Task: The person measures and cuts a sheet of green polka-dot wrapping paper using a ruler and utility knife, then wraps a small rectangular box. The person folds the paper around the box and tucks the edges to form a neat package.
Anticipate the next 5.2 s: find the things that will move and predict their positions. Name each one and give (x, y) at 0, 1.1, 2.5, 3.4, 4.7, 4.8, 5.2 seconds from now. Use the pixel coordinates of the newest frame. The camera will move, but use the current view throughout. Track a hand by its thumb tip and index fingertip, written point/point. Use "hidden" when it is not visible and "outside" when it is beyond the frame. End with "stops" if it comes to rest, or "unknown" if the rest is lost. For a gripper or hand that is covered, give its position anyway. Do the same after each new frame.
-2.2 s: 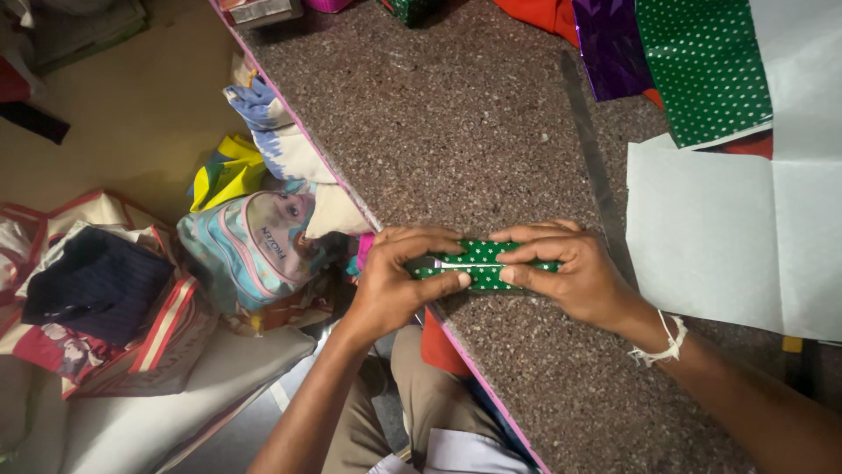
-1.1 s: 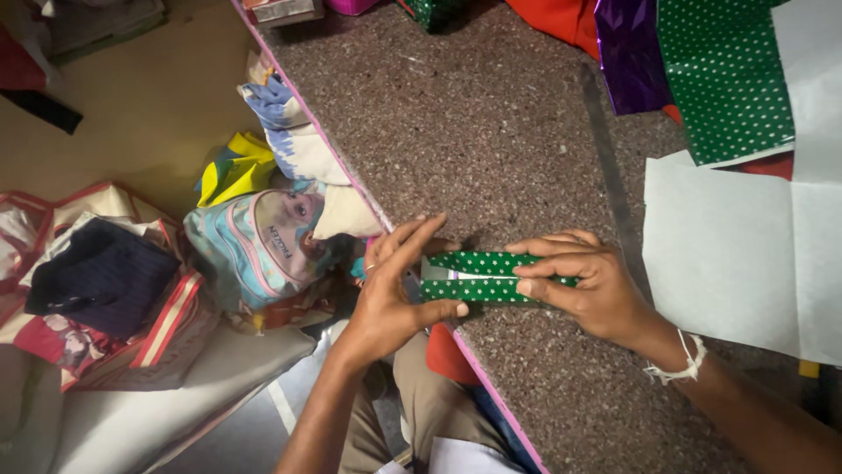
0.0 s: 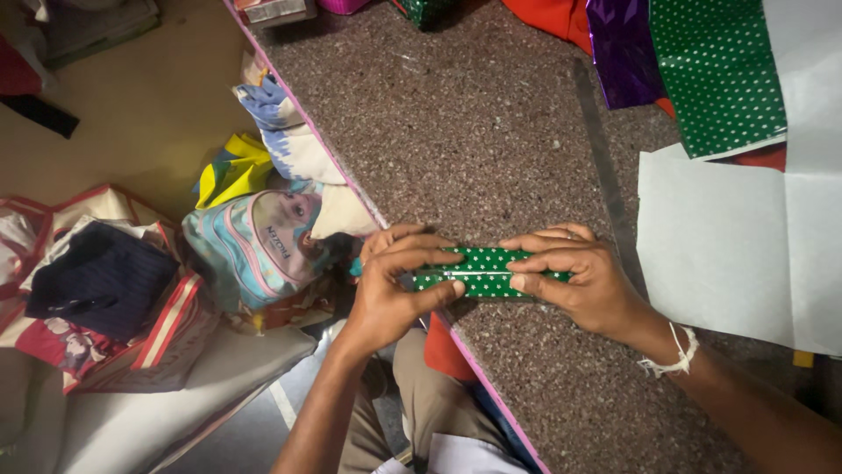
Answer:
small cut sheet of green polka-dot wrapping paper: (487, 273) (484, 276) (515, 277) (499, 272) (494, 274) (486, 278) (487, 282)
left hand: (458, 294)/(454, 258) (465, 304)/(456, 247) (481, 305)/(480, 283) (480, 300)/(479, 280) (477, 311)/(472, 268) (470, 322)/(439, 247) (446, 361)/(423, 306)
right hand: (519, 287)/(513, 272) (519, 287)/(512, 274) (536, 316)/(520, 259) (517, 309)/(510, 271) (519, 301)/(505, 269) (521, 304)/(506, 265) (527, 295)/(521, 240)

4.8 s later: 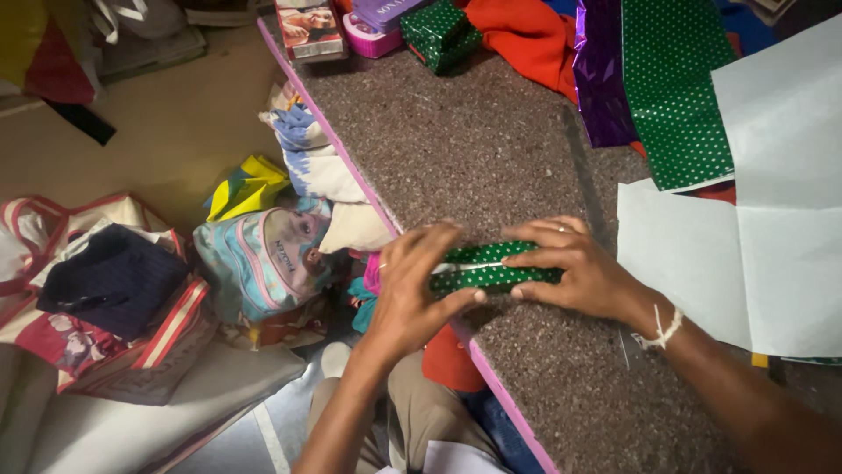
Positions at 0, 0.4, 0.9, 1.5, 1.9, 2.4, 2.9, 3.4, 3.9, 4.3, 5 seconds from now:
small cut sheet of green polka-dot wrapping paper: (492, 266) (493, 270) (470, 265) (480, 270) (475, 270) (477, 268) (480, 252) stops
small white and purple box: (482, 266) (490, 266) (499, 253) (487, 270) (484, 273) (485, 272) (485, 273) (485, 272) (487, 276) stops
left hand: (479, 298)/(458, 230) (455, 336)/(440, 281) (479, 352)/(480, 332) (429, 323)/(433, 287) (426, 316)/(436, 298) (443, 314)/(448, 302) (453, 299)/(454, 286) (457, 293)/(459, 271) (458, 299)/(458, 284) stops
right hand: (520, 295)/(508, 261) (527, 281)/(523, 235) (498, 284)/(517, 233) (487, 301)/(503, 264) (491, 304)/(498, 267) (492, 307)/(498, 273) (496, 314)/(501, 274) (501, 303)/(500, 280) (504, 307)/(499, 281) (504, 305)/(498, 283) (506, 247)/(511, 223)

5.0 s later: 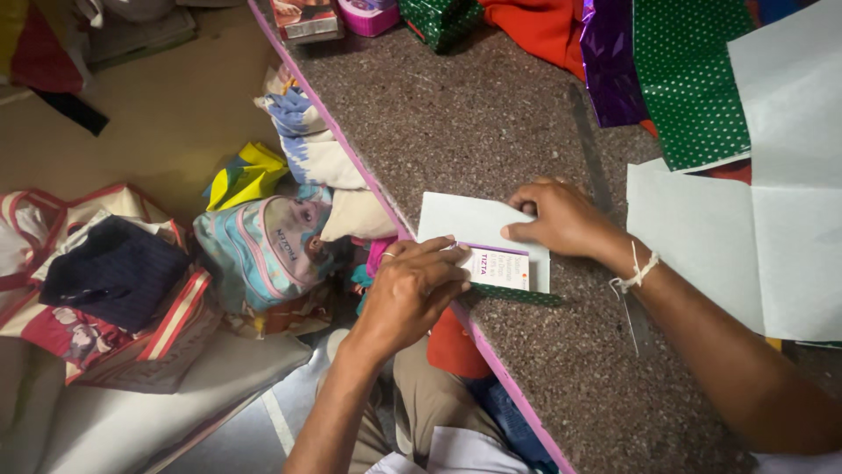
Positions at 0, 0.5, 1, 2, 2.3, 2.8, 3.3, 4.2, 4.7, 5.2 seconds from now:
small cut sheet of green polka-dot wrapping paper: (484, 245) (481, 261) (479, 263) (480, 260) (478, 260) (480, 259) (481, 260) (485, 264) (487, 265) (483, 256)
left hand: (461, 290)/(463, 278) (460, 288)/(464, 275) (455, 289)/(460, 275) (460, 277)/(457, 268) (460, 280)/(460, 251) (461, 279)/(465, 272) (465, 285)/(468, 250) (466, 290)/(467, 271) (465, 288)/(464, 235) (457, 318)/(402, 211)
right hand: (509, 235)/(514, 210) (512, 253)/(507, 247) (514, 274)/(503, 262) (501, 298)/(500, 262) (496, 295)/(492, 255) (498, 290)/(494, 263) (501, 292)/(496, 266) (505, 295)/(498, 269) (505, 296)/(494, 252) (510, 294)/(513, 229)

